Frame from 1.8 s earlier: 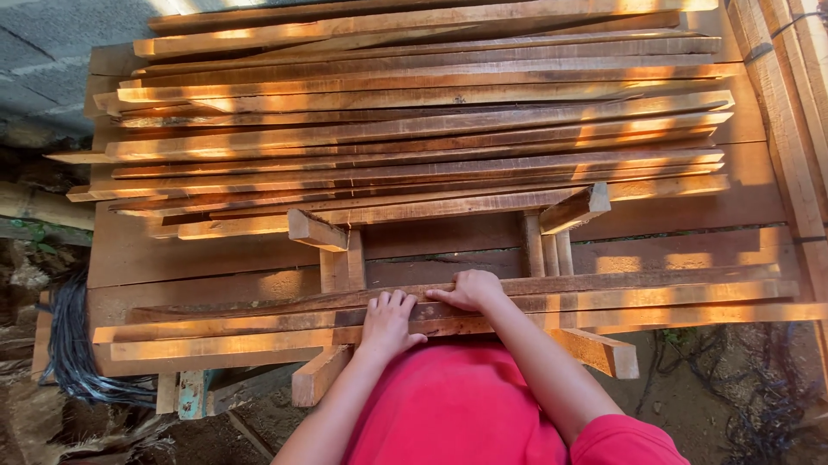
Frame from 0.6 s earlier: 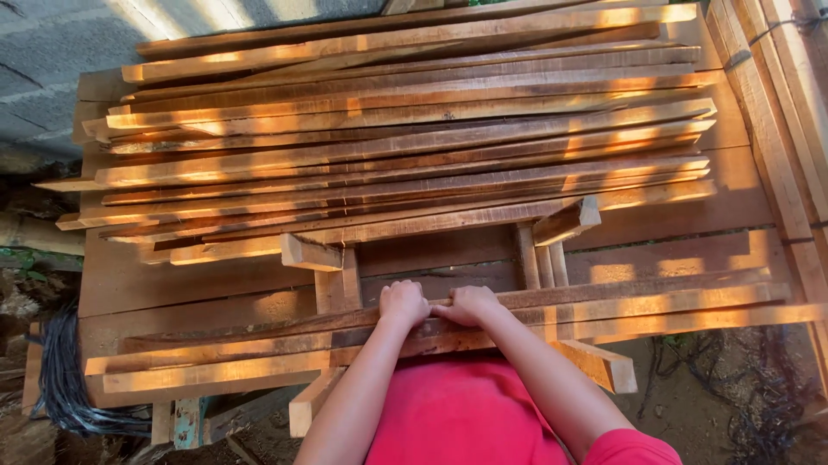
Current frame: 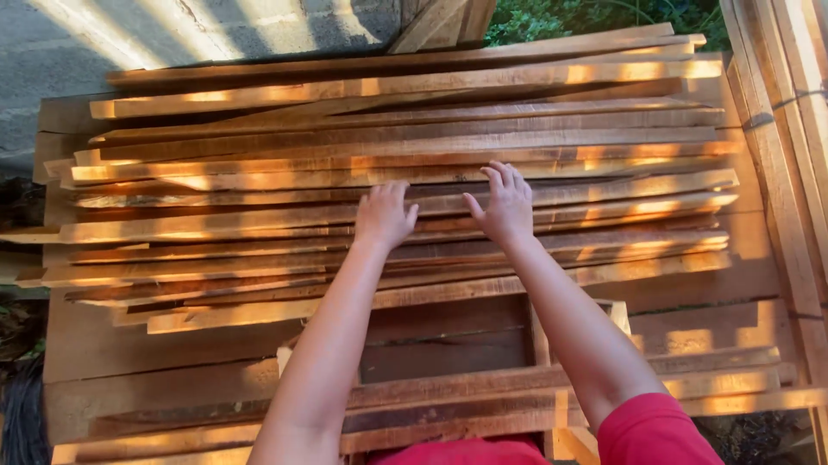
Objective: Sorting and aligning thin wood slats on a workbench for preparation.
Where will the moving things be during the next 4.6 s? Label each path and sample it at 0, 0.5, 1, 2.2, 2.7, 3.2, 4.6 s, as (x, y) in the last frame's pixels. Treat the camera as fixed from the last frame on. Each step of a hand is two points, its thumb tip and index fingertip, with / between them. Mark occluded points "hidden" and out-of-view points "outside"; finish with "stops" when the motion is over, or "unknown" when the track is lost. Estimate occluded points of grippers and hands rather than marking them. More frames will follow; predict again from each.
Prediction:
long light-brown wood slat: hidden hidden (413, 172) (416, 166) (447, 303) (455, 388) (439, 370)
square-ended golden wood slat: (408, 160) (418, 169) (420, 190) (438, 231) stops
left hand: (414, 209)/(405, 184) (401, 189)/(376, 162) (379, 206)/(371, 187) (377, 179)/(362, 162) (396, 334)/(383, 295) (415, 418)/(403, 382) (416, 367)/(405, 363)
right hand: (466, 199)/(483, 170) (459, 186)/(479, 160) (462, 204)/(474, 178) (464, 175)/(481, 148) (501, 327)/(511, 296) (513, 416)/(520, 379) (456, 379)/(467, 365)

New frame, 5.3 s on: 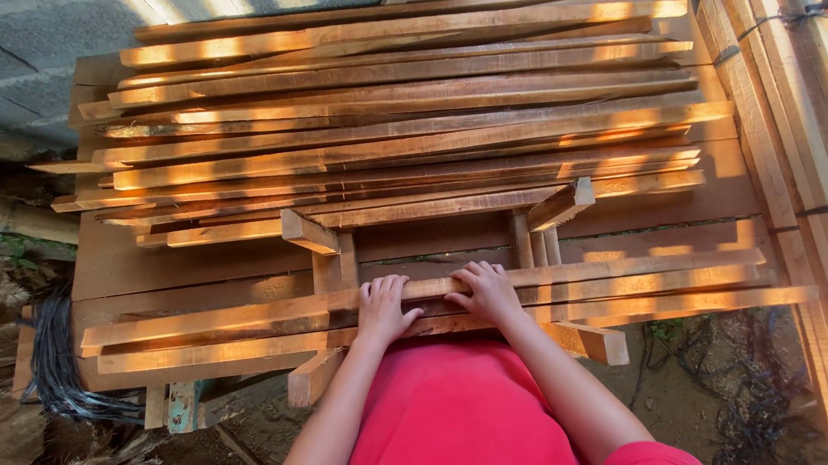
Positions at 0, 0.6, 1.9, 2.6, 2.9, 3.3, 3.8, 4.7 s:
left hand: (417, 313)/(405, 279) (420, 315)/(395, 273) (415, 313)/(401, 281) (425, 319)/(407, 282) (424, 322)/(407, 282) (427, 322)/(407, 277) (412, 331)/(406, 277) (416, 335)/(406, 280)
right hand: (448, 298)/(453, 276) (447, 294)/(454, 275) (435, 298)/(439, 281) (435, 295)/(439, 279) (435, 295)/(439, 280) (434, 292)/(439, 272) (427, 297)/(441, 279) (417, 302)/(442, 286)

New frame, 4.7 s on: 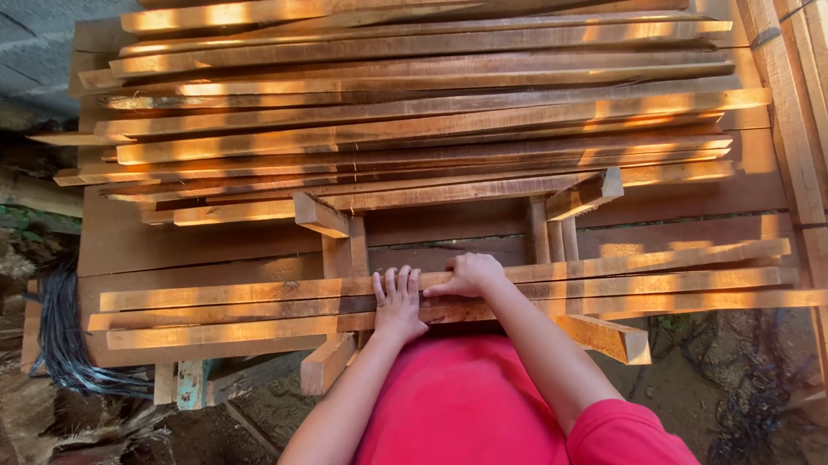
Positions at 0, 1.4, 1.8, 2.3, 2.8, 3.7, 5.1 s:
pale wood slat with tapered tip: (446, 81) (446, 81) (446, 81) (446, 81) (446, 81) (446, 81) (453, 110)
left hand: (423, 326)/(414, 271) (427, 325)/(415, 271) (422, 325)/(411, 269) (453, 281)/(415, 265) (408, 213)/(396, 188) (390, 100)/(372, 105) (401, 79)/(381, 75)
right hand: (426, 295)/(451, 279) (425, 287)/(452, 278) (426, 285)/(449, 275) (430, 268)/(447, 271) (467, 205)/(472, 171) (466, 92)/(482, 90) (474, 107)/(476, 84)

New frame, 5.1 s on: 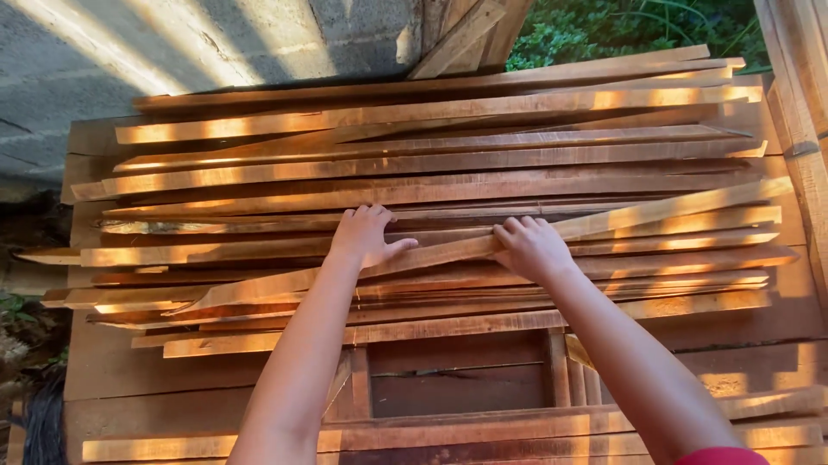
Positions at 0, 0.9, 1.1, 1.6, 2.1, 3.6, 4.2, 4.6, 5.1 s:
pale wood slat with tapered tip: (472, 247) (487, 267) stops
long brown wood slat with dark side: (420, 164) (420, 164) (420, 164) (420, 164) (408, 160) (466, 367) (465, 389) (448, 368) (458, 368)
angle-cut wood slat: (427, 146) (431, 147) (431, 156) (436, 190) (441, 219) stops
long saw-marked wood slat: hidden hidden (430, 167) (442, 204) (484, 247) stops
left hand: (415, 241)/(393, 223) (374, 176)/(356, 136) (376, 178)/(358, 145) (378, 208)/(369, 188) (378, 168)/(363, 147) (455, 422)/(431, 388) (450, 437)/(439, 402) (439, 396)/(441, 366) (434, 391)/(439, 363)
right hand: (496, 255)/(499, 230) (485, 168)/(499, 128) (492, 173)/(500, 132) (518, 209)/(519, 170) (492, 167)/(500, 143) (531, 417)/(542, 384) (517, 446)/(522, 402) (494, 403)/(494, 373) (486, 395)/(485, 366)

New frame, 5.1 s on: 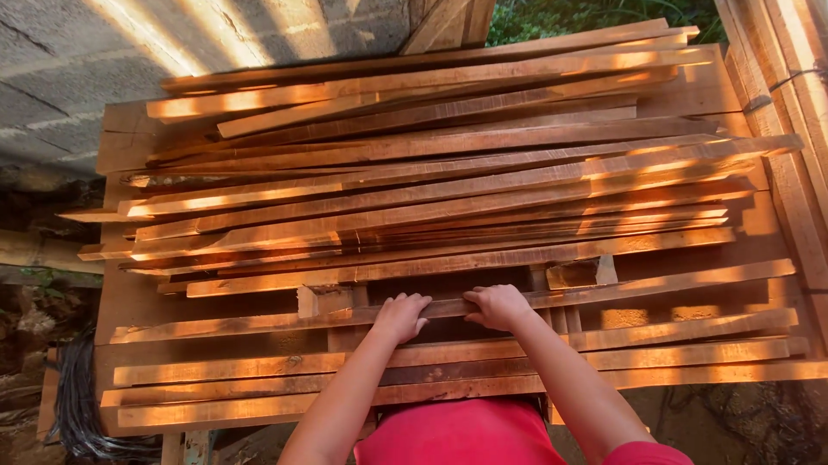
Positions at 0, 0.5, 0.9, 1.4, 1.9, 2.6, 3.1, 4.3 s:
long brown wood slat with dark side: (446, 307) (453, 307) (454, 331) (457, 331) (450, 324) (445, 359) (448, 385) (449, 366)
left hand: (423, 320)/(428, 299) (449, 341)/(439, 331) (437, 353)/(419, 324) (423, 342)/(415, 323) (430, 344)/(414, 315) (421, 379)/(413, 359) (421, 397)/(421, 372) (426, 386)/(425, 361)
right hand: (470, 318)/(469, 297) (441, 303)/(448, 301) (439, 329)/(447, 327) (442, 335)/(454, 329) (453, 340)/(458, 322) (456, 379)/(456, 357) (462, 400)/(459, 376) (469, 386)/(466, 363)

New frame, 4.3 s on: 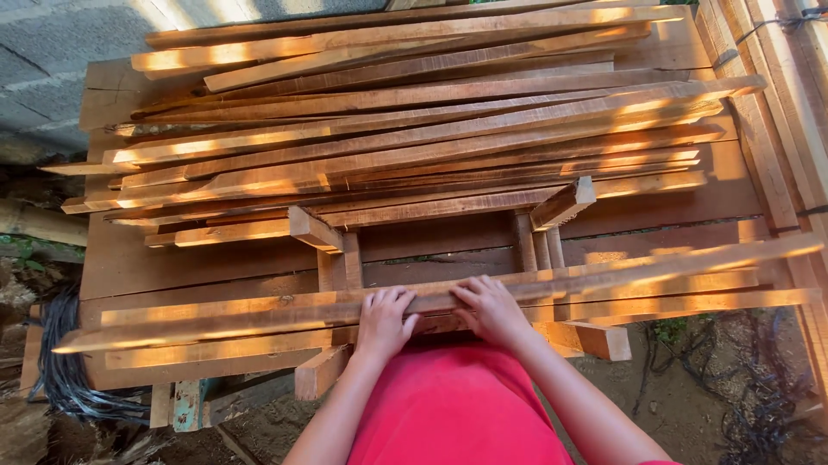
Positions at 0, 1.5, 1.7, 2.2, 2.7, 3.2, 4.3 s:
long brown wood slat with dark side: (437, 296) (440, 244) stops
reddish wood slat: (414, 96) (414, 96) (414, 96) (414, 96) (414, 96) (410, 86) (439, 221)
left hand: (415, 319)/(414, 296) (432, 331)/(419, 274) (430, 332)/(418, 276) (445, 254)/(433, 254) (371, 104)/(358, 90) (367, 100)/(355, 93) (404, 237)/(390, 219)
right hand: (457, 313)/(453, 291) (432, 266)/(448, 281) (433, 267)/(447, 281) (436, 232)/(449, 237) (442, 100)/(455, 86) (440, 91)/(454, 82) (496, 226)/(505, 202)

